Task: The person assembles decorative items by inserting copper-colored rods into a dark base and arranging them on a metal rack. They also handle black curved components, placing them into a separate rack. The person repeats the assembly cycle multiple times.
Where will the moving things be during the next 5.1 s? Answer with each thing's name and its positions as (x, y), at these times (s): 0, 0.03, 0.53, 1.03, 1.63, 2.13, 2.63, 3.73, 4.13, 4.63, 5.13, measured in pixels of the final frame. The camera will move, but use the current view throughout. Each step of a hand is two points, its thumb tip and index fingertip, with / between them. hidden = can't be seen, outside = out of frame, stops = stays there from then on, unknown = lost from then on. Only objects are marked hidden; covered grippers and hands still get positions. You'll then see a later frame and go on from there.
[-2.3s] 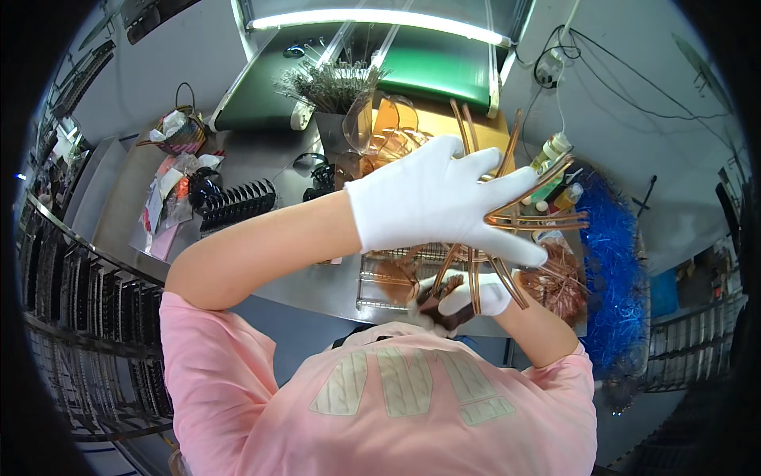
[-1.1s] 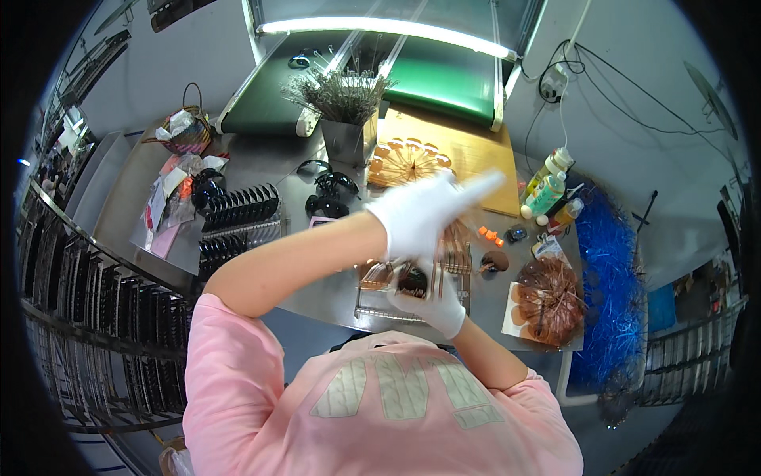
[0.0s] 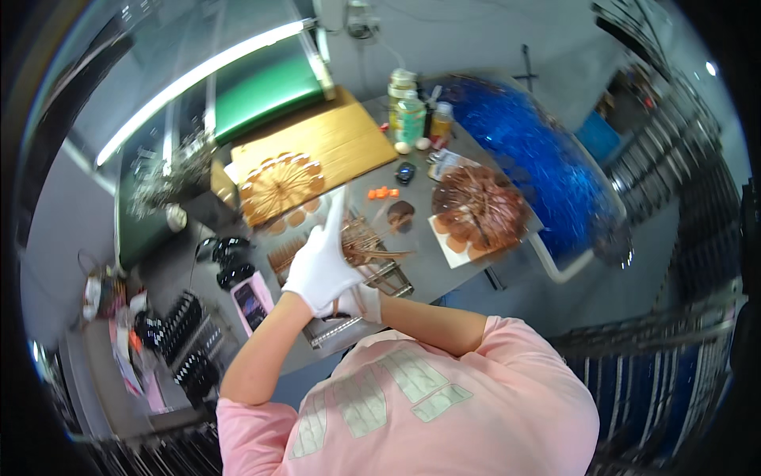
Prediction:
bare amber plastic sprue bunch: (354, 251) (353, 251) (478, 60) hidden hidden hidden hidden hidden hidden hidden hidden
stack of brown lenses: (328, 305) (329, 305) (405, 267) (358, 286) (305, 317) (298, 320) (312, 305) (306, 298) stops
stack of brown lenses: hidden hidden hidden hidden (270, 344) (264, 356) (266, 353) (327, 274) (337, 273) (352, 268) (349, 271)
left hand: (363, 265)/(338, 192) (357, 259)/(329, 195) (410, 153)/(391, 116) (382, 328)/(385, 306) (323, 349)/(332, 345) (307, 346)/(328, 340) (308, 342)/(326, 337) (287, 315)/(290, 307) (221, 276)/(225, 272) (158, 202)/(153, 210) (80, 244)/(90, 240)
right hand: (314, 315)/(304, 292) (321, 313)/(311, 287) (388, 284)/(390, 241) (378, 327)/(347, 300) (322, 328)/(307, 299) (312, 328)/(298, 320) (348, 311)/(327, 303) (361, 294)/(352, 269) (369, 302)/(355, 295) (401, 288)/(382, 269) (408, 291)/(379, 267)

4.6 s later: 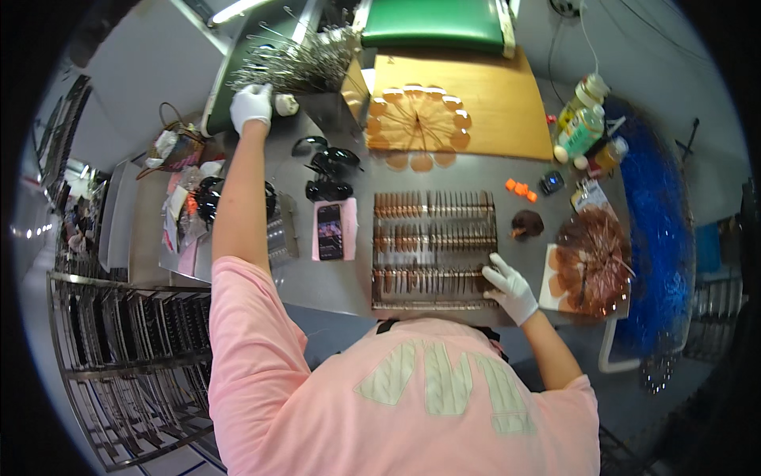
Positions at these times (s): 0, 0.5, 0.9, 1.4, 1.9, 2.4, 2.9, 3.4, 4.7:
metal lens rack: (433, 252) (433, 252) (433, 252) (433, 252) (437, 249) (444, 264) (446, 268) (428, 263) (432, 246)
thin hooked metal rod: hidden (198, 102) (159, 194) (194, 261) (253, 253) (297, 255) (333, 248) (354, 266) hidden
left hand: (270, 85)/(261, 89) (149, 117)/(164, 113) (105, 207)/(115, 202) (134, 270)/(140, 265) (222, 256)/(224, 252) (268, 239)/(274, 240) (305, 225)/(310, 227) (324, 259)/(333, 255) (360, 262)/(364, 265)
right hand: (485, 295)/(482, 271) (489, 303)/(480, 268) (466, 294)/(448, 283) (497, 288)/(485, 266) (454, 313)/(468, 301) (466, 323)/(482, 316) (473, 324)/(487, 316) (444, 322)/(462, 315) (492, 271)/(477, 259)

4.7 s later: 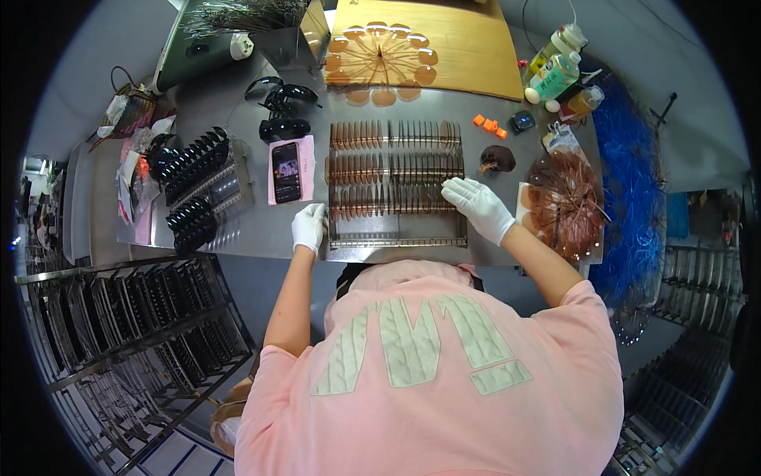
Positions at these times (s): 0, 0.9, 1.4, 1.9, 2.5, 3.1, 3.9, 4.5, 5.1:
amber radial lens sprue: (380, 58) (378, 58) (410, 4) outside (419, 9) (344, 157) (335, 105) (363, 130) (355, 81)
amber radial lens sprue: hidden outside outside outside outside (333, 147) (338, 105) (371, 126) (358, 81)
left hand: (319, 204)/(324, 208) (349, 225)/(340, 187) (351, 228)/(337, 194) (348, 236)/(338, 205) (349, 224)/(338, 187) (413, 187)/(381, 116) (349, 131)/(387, 94) (352, 149)/(407, 140) (359, 124)/(417, 79)
right hand: (463, 207)/(447, 194) (405, 76)/(406, 60) (437, 18)/(434, 6) outside (451, 21)/(451, 5) (432, 190)/(424, 135) (423, 208)/(397, 214) (388, 257)/(384, 243) (365, 247)/(370, 212)

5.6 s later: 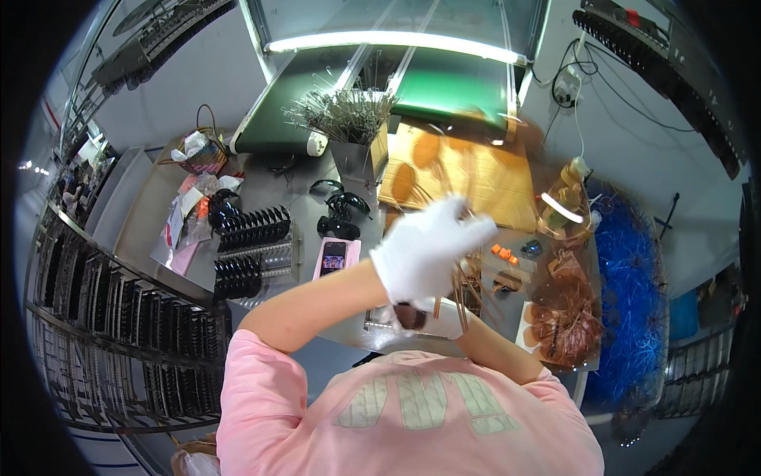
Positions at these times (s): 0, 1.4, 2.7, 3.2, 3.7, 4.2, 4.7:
amber radial lens sprue: (461, 226) (462, 222) (496, 249) (464, 202) (454, 204) (444, 191) (443, 194)
amber radial lens sprue: (461, 226) (462, 222) (496, 249) (464, 202) (454, 204) (444, 191) (443, 194)
stack of brown lenses: (410, 315) hidden (457, 324) (442, 309) (439, 311) (438, 295) (429, 279)
left hand: (445, 251)/(477, 217) (480, 251)/(464, 208) (485, 232)/(558, 250) (445, 218)/(511, 170) (444, 235)/(478, 148) (449, 226)/(444, 143) (454, 235)/(434, 157)
right hand: (413, 302)/(382, 288) (440, 231)/(426, 225) (450, 344)/(431, 342) (444, 304)/(415, 287) (432, 302)/(412, 278) (425, 290)/(421, 260) (413, 286)/(420, 256)

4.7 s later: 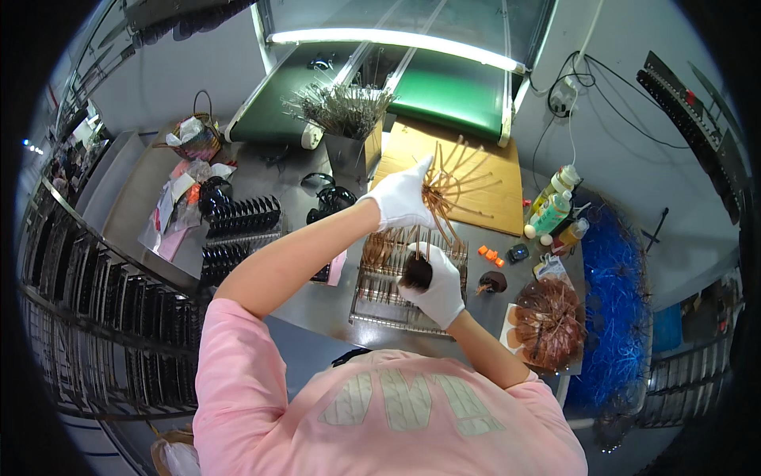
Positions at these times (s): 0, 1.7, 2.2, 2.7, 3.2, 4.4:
stack of brown lenses: (416, 274) (364, 323) (361, 316) (369, 316) (372, 324) (383, 297)
stack of brown lenses: hidden (351, 310) (311, 316) (319, 309) (311, 321) (414, 319)
left hand: (444, 231)/(429, 155) (364, 355)/(372, 343) (327, 326)/(342, 341) (342, 319)/(350, 331) (330, 331)/(340, 345) (360, 281)/(368, 259)
right hand: (400, 280)/(408, 251) (358, 349)/(360, 304) (359, 329)/(364, 307) (380, 343)/(371, 326) (398, 353)/(391, 318) (404, 345)/(399, 332)

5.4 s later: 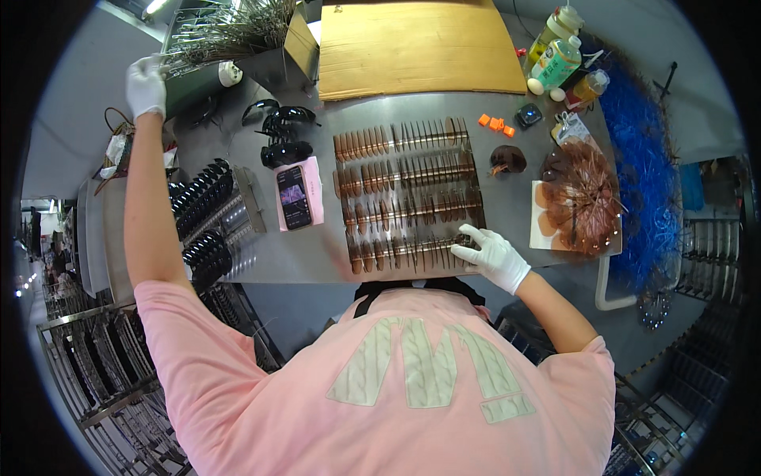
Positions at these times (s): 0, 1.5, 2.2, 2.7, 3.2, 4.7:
metal lens rack: (408, 198) (404, 182) (419, 191) (414, 194) (408, 199) (402, 192)
stack of brown lenses: (461, 250) (445, 264) stops
thin hooked metal rod: (188, 55) (290, 233) (292, 223) (284, 227) (294, 232) hidden
left hand: (154, 54)/(156, 58) (273, 230)/(280, 230) (253, 204)/(258, 204) (246, 216)/(252, 216) (263, 229)/(267, 231) (340, 248)/(338, 236)
right hand: (468, 269)/(451, 247) (479, 237)/(485, 204) (498, 248)/(501, 220) (498, 250)/(501, 222) (493, 254)/(497, 223) (471, 276)/(474, 257)

